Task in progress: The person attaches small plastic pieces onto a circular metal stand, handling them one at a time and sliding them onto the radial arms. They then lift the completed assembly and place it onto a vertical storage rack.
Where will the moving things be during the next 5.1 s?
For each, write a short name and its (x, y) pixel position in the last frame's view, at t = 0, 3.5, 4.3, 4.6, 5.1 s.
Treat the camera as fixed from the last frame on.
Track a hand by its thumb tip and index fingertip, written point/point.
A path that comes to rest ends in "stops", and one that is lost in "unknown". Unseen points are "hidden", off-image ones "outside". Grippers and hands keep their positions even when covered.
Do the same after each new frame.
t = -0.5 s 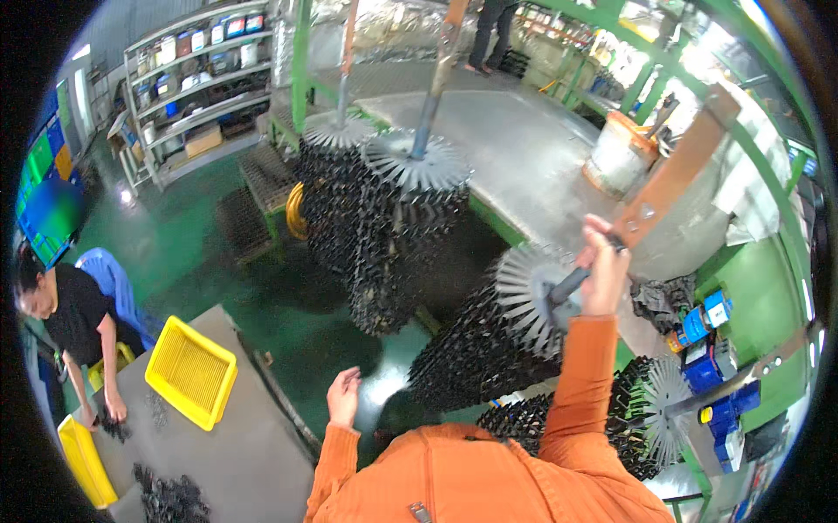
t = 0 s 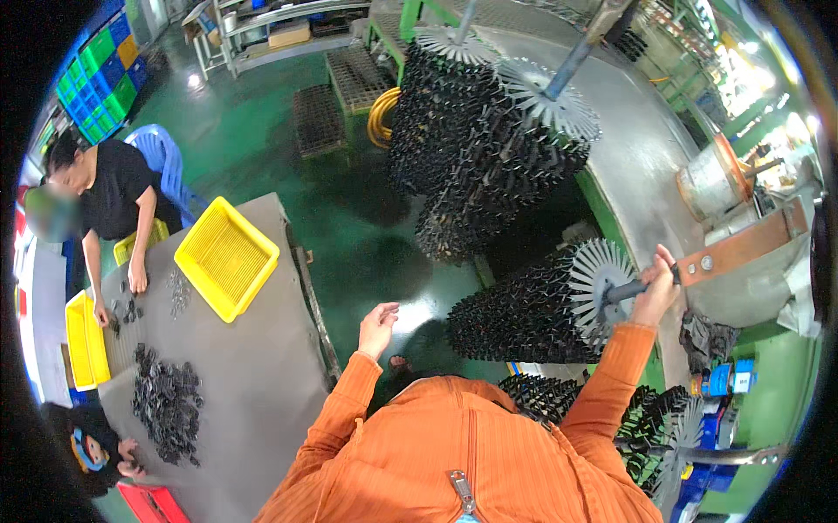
left hand: (390, 316)/(395, 305) outside unknown

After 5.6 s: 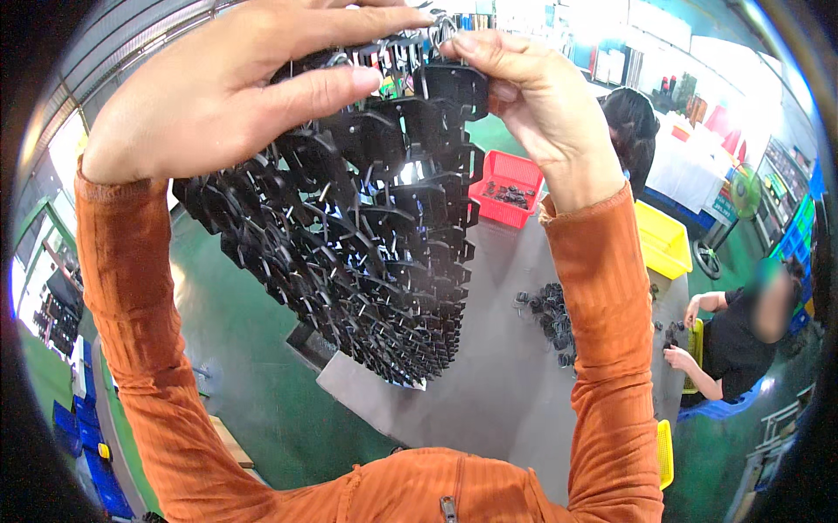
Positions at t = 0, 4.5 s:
round metal rack hung with black buckles: (360, 216) (457, 205)
left hand: (392, 94)/(447, 23) (454, 106)/(460, 8)
right hand: (474, 55)/(454, 46) (551, 351)/(543, 334)

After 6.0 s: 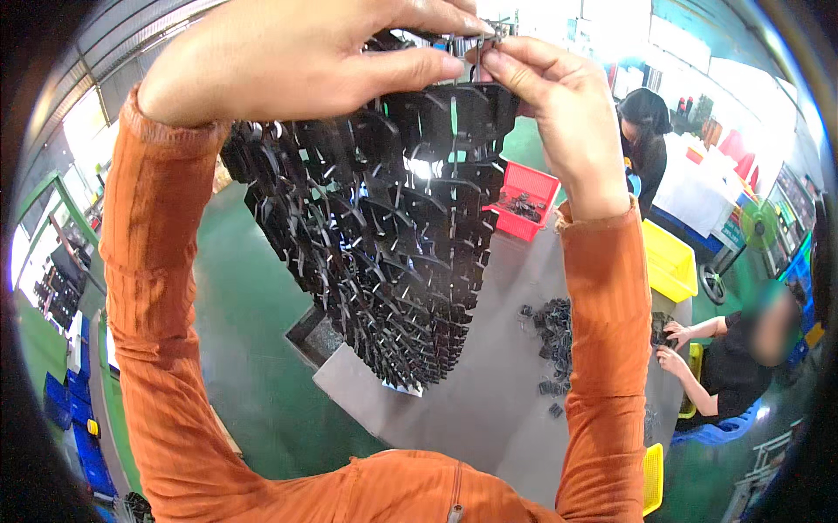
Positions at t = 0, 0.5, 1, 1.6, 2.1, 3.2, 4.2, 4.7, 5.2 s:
round metal rack hung with black buckles: (386, 222) (394, 221) (391, 211) (418, 208) (413, 212) (412, 238) (374, 248) (399, 256) (370, 238)
chain of black buckles: (484, 216) (495, 215) (487, 214) (539, 257) hidden hidden hidden hidden hidden
chain of black buckles: hidden hidden hidden hidden hidden hidden (500, 212) (536, 211) (580, 249)
left hand: (450, 75)/(482, 32) (482, 78)/(507, 33) (436, 74)/(483, 35) (472, 71)/(487, 22) (484, 79)/(493, 30) (513, 45)/(506, 4) (487, 84)/(472, 62) (503, 62)/(499, 59) (516, 64)/(490, 42)
right hand: (488, 63)/(473, 55) (512, 62)/(498, 52) (496, 69)/(475, 68) (576, 112)/(562, 116) (566, 112)/(557, 104) (619, 128)/(616, 126) (528, 53)/(511, 47) (582, 70)/(571, 65) (624, 154)/(622, 149)

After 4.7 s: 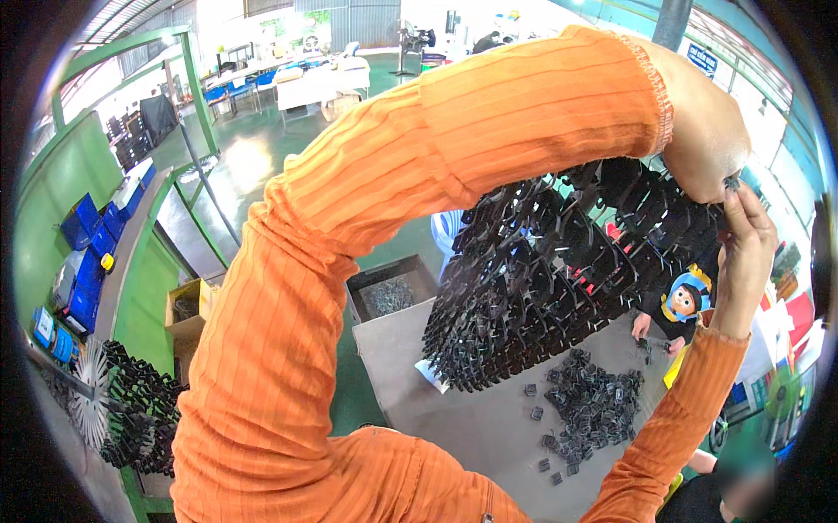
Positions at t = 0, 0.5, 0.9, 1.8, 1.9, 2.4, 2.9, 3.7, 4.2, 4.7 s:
round metal rack hung with black buckles: (557, 268) (551, 242) (586, 248) (561, 245) (575, 245) (573, 246) (580, 258) (580, 251) (593, 244) (560, 242)
chain of black buckles: (648, 285) (647, 334) hidden hidden hidden hidden hidden hidden hidden hidden
chain of black buckles: hidden hidden (631, 278) (623, 312) (635, 322) hidden hidden hidden hidden hidden
chain of black buckles: hidden hidden hidden hidden hidden hidden hidden (646, 285) (653, 279) (628, 326)
left hand: (703, 173)/(696, 164) (712, 182)/(696, 148) (707, 177)/(714, 140) (702, 160)/(706, 127) (701, 161)/(706, 127) (689, 162)/(700, 124) (698, 169)/(706, 147) (700, 180)/(707, 133) (708, 169)/(715, 144) (707, 171)/(706, 129)
right hand: (730, 195)/(724, 185) (719, 272)/(718, 267) (711, 176)/(695, 158) (734, 210)/(723, 206) (732, 229)/(725, 227) (703, 208)/(694, 194) (717, 174)/(705, 164) (712, 207)/(699, 192) (706, 165)/(689, 150) (742, 225)/(736, 220)

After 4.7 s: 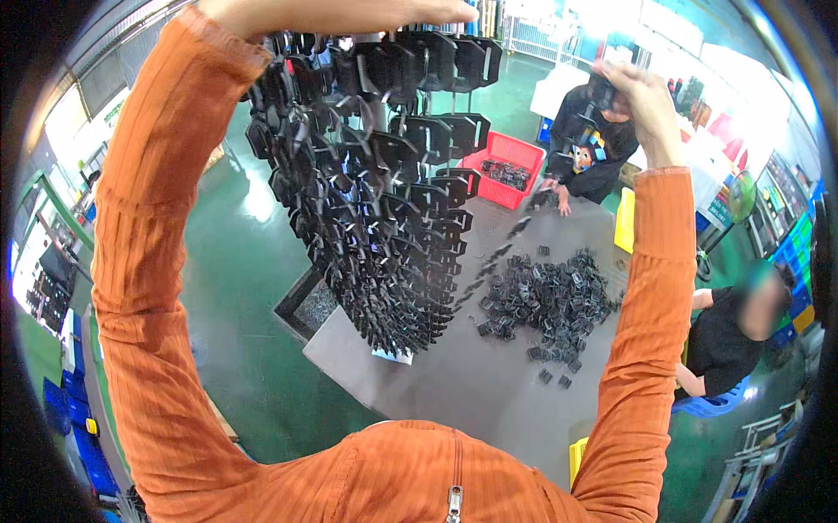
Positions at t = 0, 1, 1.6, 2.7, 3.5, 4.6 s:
round metal rack hung with black buckles: (367, 183) (377, 173) (370, 178) (384, 182) (393, 188) (415, 174)
chain of black buckles: (463, 186) (512, 194) hidden hidden hidden hidden
chain of black buckles: hidden hidden (467, 174) (564, 232) hidden hidden
left hand: (481, 25)/outside (470, 23)/(492, 1) (454, 33)/outside (495, 29)/outside (485, 33)/(493, 1) (510, 45)/(528, 10)
right hand: (606, 68)/(598, 68) (568, 39)/(557, 32) (542, 55)/(530, 48) (621, 118)/(620, 109) (511, 28)/(500, 24) (567, 24)/(545, 51)

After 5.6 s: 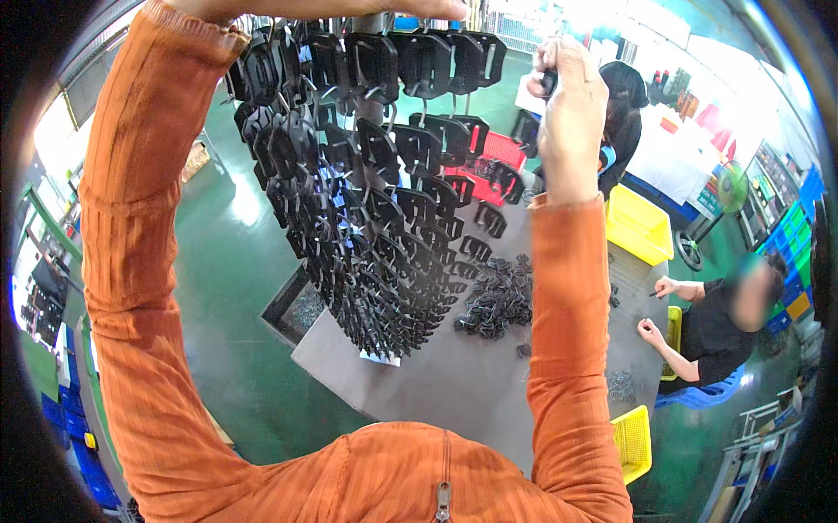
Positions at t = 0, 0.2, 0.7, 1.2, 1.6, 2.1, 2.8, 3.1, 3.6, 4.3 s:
round metal rack hung with black buckles: (360, 183) (355, 189) (342, 200) (345, 191) (315, 200) (338, 198) (347, 203) (370, 204) (352, 201) (354, 191)
chain of black buckles: (498, 203) (518, 228) hidden hidden hidden hidden hidden hidden hidden hidden
chain of black buckles: hidden hidden (462, 194) (465, 188) (543, 223) hidden hidden hidden hidden hidden
chain of black buckles: hidden hidden hidden hidden hidden (457, 180) (474, 188) (494, 198) (502, 202) hidden
left hand: (470, 16)/outside (474, 22)/outside (446, 21)/outside (445, 11)/outside outside (428, 25)/outside (468, 21)/outside (497, 28)/outside (467, 8)/outside (456, 12)/outside
right hand: (568, 44)/(546, 53) (598, 88)/(584, 98) (514, 31)/(479, 32) (489, 9)/(474, 6) (617, 108)/(615, 104) (480, 7)/(462, 11) (507, 29)/(491, 31) (545, 19)/(530, 44) (557, 41)/(532, 59) (509, 18)/(473, 17)

